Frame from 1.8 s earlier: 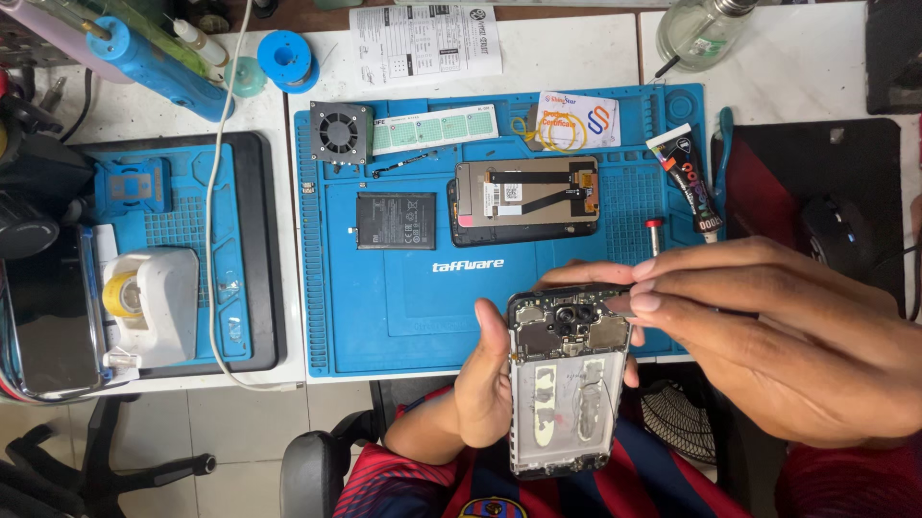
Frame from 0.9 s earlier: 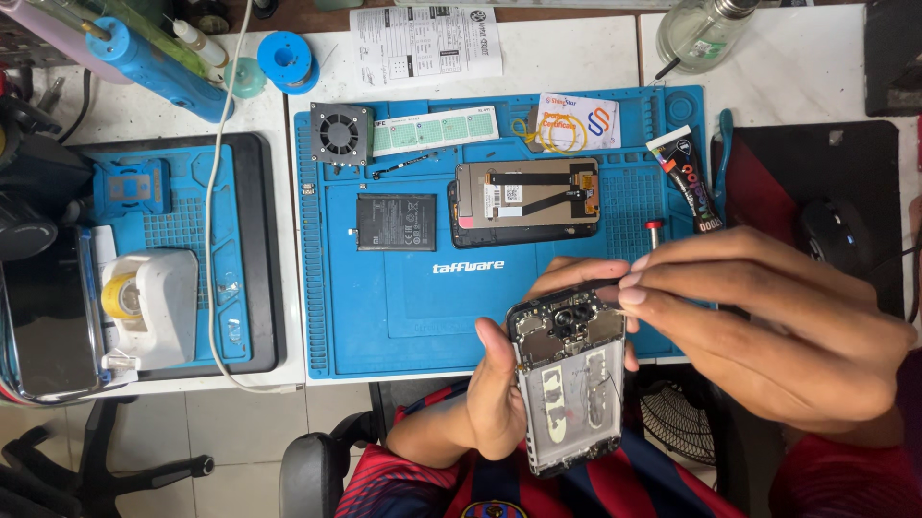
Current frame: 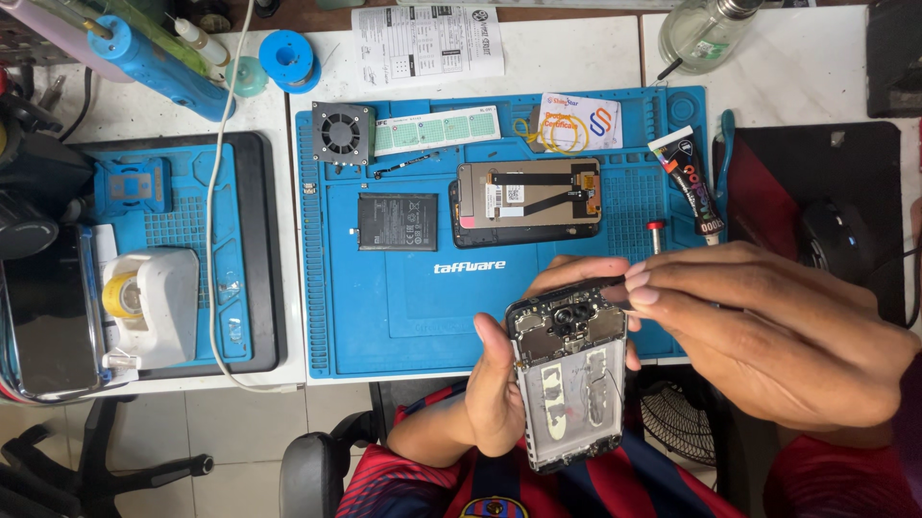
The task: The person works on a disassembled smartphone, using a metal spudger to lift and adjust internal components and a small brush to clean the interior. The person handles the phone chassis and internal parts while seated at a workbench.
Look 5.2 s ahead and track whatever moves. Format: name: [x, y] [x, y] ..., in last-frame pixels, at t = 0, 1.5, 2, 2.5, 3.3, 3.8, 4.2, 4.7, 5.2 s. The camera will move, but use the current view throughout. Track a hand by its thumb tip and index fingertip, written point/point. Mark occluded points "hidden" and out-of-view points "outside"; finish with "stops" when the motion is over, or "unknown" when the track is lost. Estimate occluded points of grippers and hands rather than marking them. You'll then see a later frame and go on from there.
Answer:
thin metal spudger: [615, 294] [622, 295] [611, 304] [609, 302] [604, 303] [591, 304] [592, 295] stops
left hand: [467, 314]/[607, 272] [459, 308]/[606, 270] [474, 331]/[602, 275] [478, 332]/[604, 270] [464, 307]/[609, 264] [475, 324]/[597, 268] [474, 314]/[605, 262] [479, 314]/[611, 257] [480, 310]/[611, 258]
right hand: [641, 321]/[644, 290] [634, 313]/[652, 285] [631, 341]/[630, 315] [625, 325]/[625, 307] [618, 310]/[640, 297] [617, 323]/[610, 303] [608, 307]/[617, 279] stops

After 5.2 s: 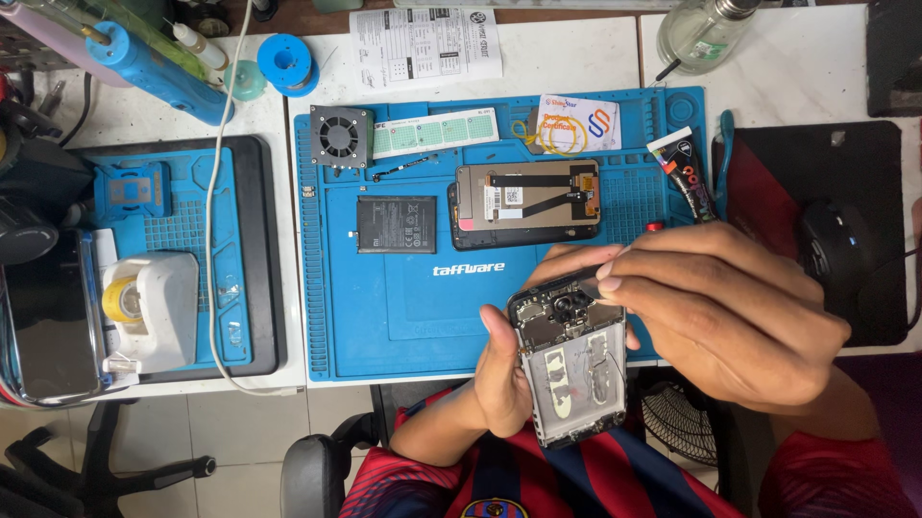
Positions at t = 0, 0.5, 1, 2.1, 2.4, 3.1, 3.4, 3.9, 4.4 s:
thin metal spudger: [591, 288] [599, 292] [669, 324] [627, 315] [628, 318] [596, 322] [582, 306] [579, 305] [588, 308]
small black camera bracket: [569, 307] [574, 309] [559, 296] [539, 303] [537, 307] [541, 268] [547, 265] stops
left hand: [477, 306]/[607, 254] [481, 309]/[617, 256] [467, 297]/[598, 244] [440, 314]/[574, 249] [439, 323]/[573, 255] [446, 260]/[573, 213] stops
right hand: [606, 297]/[615, 278] [608, 294]/[626, 281] [661, 317]/[705, 313] [634, 313]/[657, 313] [638, 314]/[659, 320] [598, 317]/[616, 307] [590, 305]/[604, 291] [590, 302]/[606, 286] [592, 303]/[611, 288]

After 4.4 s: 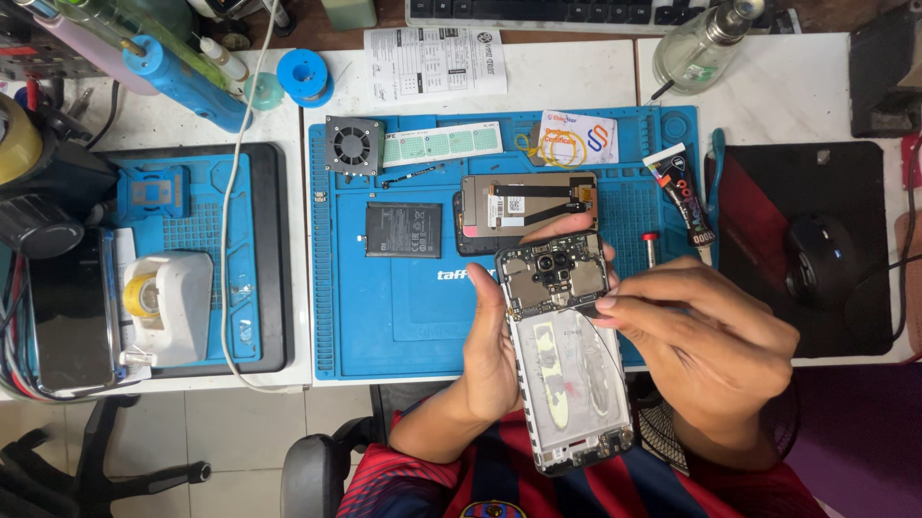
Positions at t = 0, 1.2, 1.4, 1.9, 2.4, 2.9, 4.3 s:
open smartphone chassis: [565, 353] [574, 359] [572, 355] [572, 355] [578, 368] [580, 373] [579, 349]
thin metal spudger: [591, 308] [604, 326] [602, 329] [600, 346] [650, 350] [583, 308] [576, 284]
small black camera bracket: [553, 265] [569, 276] [570, 278] [573, 293] [582, 307] hidden hidden
left hand: [461, 262]/[577, 218] [473, 268]/[600, 229] [473, 271]/[603, 232] [469, 286]/[610, 254] [477, 297]/[626, 262] [486, 300]/[623, 270] [504, 295]/[606, 239]
right hand: [595, 303]/[613, 288] [608, 331]/[624, 315] [618, 340]/[617, 323] [613, 358]/[606, 349] [657, 354]/[667, 343] [608, 352]/[597, 301] [591, 297]/[583, 265]

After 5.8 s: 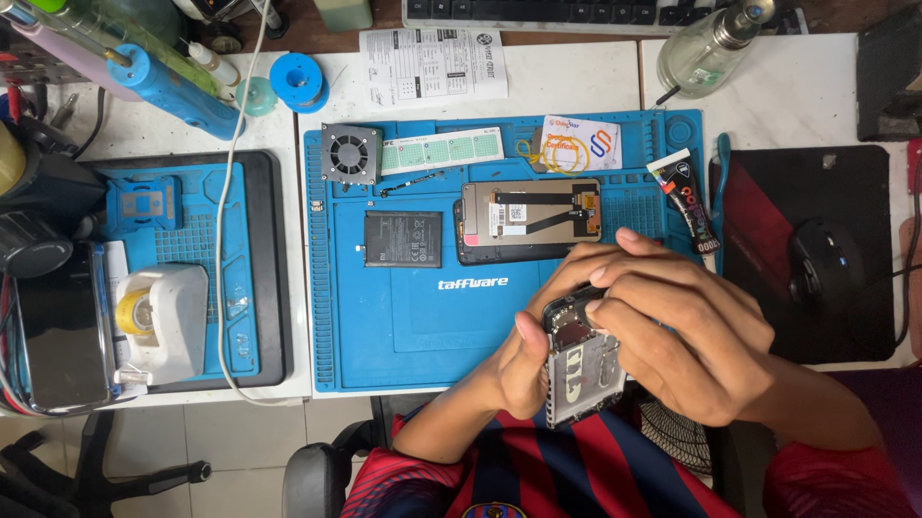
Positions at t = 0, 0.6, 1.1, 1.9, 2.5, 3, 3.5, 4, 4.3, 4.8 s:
open smartphone chassis: [582, 360] [582, 355] [585, 363] [592, 400] [582, 398] [579, 387] [577, 385] stops
thin metal spudger: hidden hidden [689, 356] [729, 365] [710, 322] [697, 303] [701, 306] [691, 300] [679, 303] [674, 338]
small black camera bracket: hidden hidden [589, 306] [595, 334] [582, 339] [578, 338] [578, 333] [578, 325] [579, 323] [573, 329]
left hand: [519, 315]/[627, 274] [525, 313]/[631, 274] [491, 293]/[647, 269] [484, 310]/[660, 290] [473, 320]/[645, 291] [471, 325]/[639, 285] [469, 323]/[632, 284] [470, 317]/[629, 280] [473, 320]/[627, 275] [469, 310]/[632, 288]
right hand: [609, 301]/[599, 292] [606, 309]/[611, 305] [666, 319]/[699, 324] [691, 401]/[723, 338] [700, 346]/[708, 321] [679, 320]/[710, 297] [696, 313]/[718, 295] [686, 311]/[709, 292] [680, 309]/[718, 291] [681, 331]/[716, 316]

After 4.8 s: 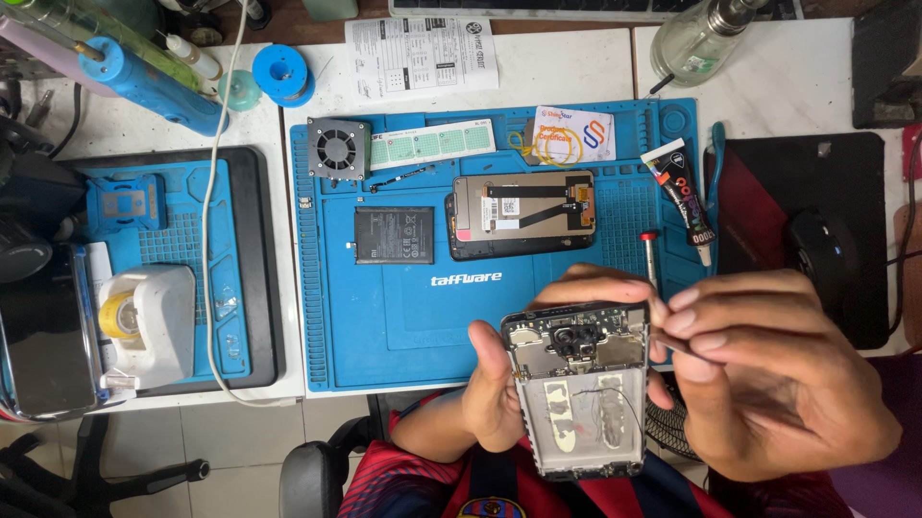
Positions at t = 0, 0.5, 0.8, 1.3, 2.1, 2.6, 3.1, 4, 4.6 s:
open smartphone chassis: [579, 391] [579, 371] [584, 370] [584, 367] [564, 329] [540, 303] [535, 297] [509, 313] [448, 291]
thin metal spudger: [677, 347] [661, 363] [649, 364] [647, 354] [677, 325] [602, 327] hidden hidden [614, 228]
small black camera bracket: [575, 340] [574, 348] [581, 360] [584, 365] [587, 372] [576, 348] [568, 342] [536, 365] hidden
left hand: [468, 321]/[634, 296] [477, 327]/[639, 300] [482, 356]/[648, 315] [487, 361]/[646, 310] [463, 296]/[598, 242] [440, 280]/[554, 211] [441, 271]/[550, 205] [404, 296]/[515, 221] [335, 290]/[408, 198]
right hand: [683, 340]/[720, 324] [652, 353]/[677, 334] [640, 357]/[667, 339] [637, 347]/[661, 324] [689, 317]/[712, 301] [575, 365]/[593, 326] [577, 364]/[576, 323] [542, 393]/[544, 348] [576, 254]/[591, 234]

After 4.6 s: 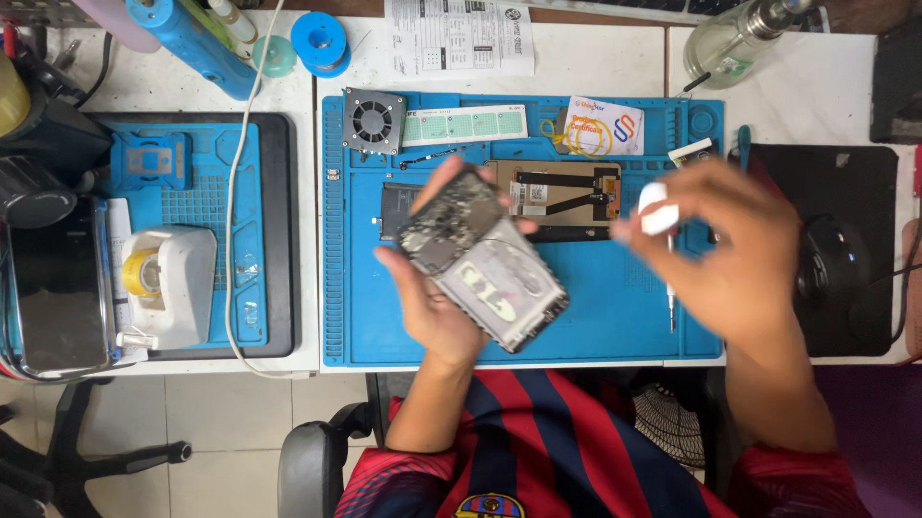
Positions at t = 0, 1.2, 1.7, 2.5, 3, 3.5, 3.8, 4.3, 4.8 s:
open smartphone chassis: [483, 260] [342, 278] [379, 269] [568, 313] [577, 317] [570, 311] [570, 310] [563, 307] [561, 320]
thin metal spudger: [657, 210] hidden hidden [691, 292] [693, 295] [681, 280] [667, 287] [640, 281] [605, 301]
left hand: [371, 249]/[449, 163] [219, 272]/[282, 191] [259, 253]/[333, 168] [464, 242]/[603, 206] [474, 245]/[611, 216] [465, 246]/[603, 206] [464, 246]/[595, 210] [457, 230]/[583, 191] [445, 232]/[562, 190]
right hand: [613, 235]/[633, 215] [443, 200]/[443, 194] [485, 217]/[480, 213] [669, 272]/[693, 261] [691, 288]/[715, 272] [679, 285]/[703, 279] [664, 284]/[699, 282] [640, 278]/[670, 273] [604, 291]/[634, 288]

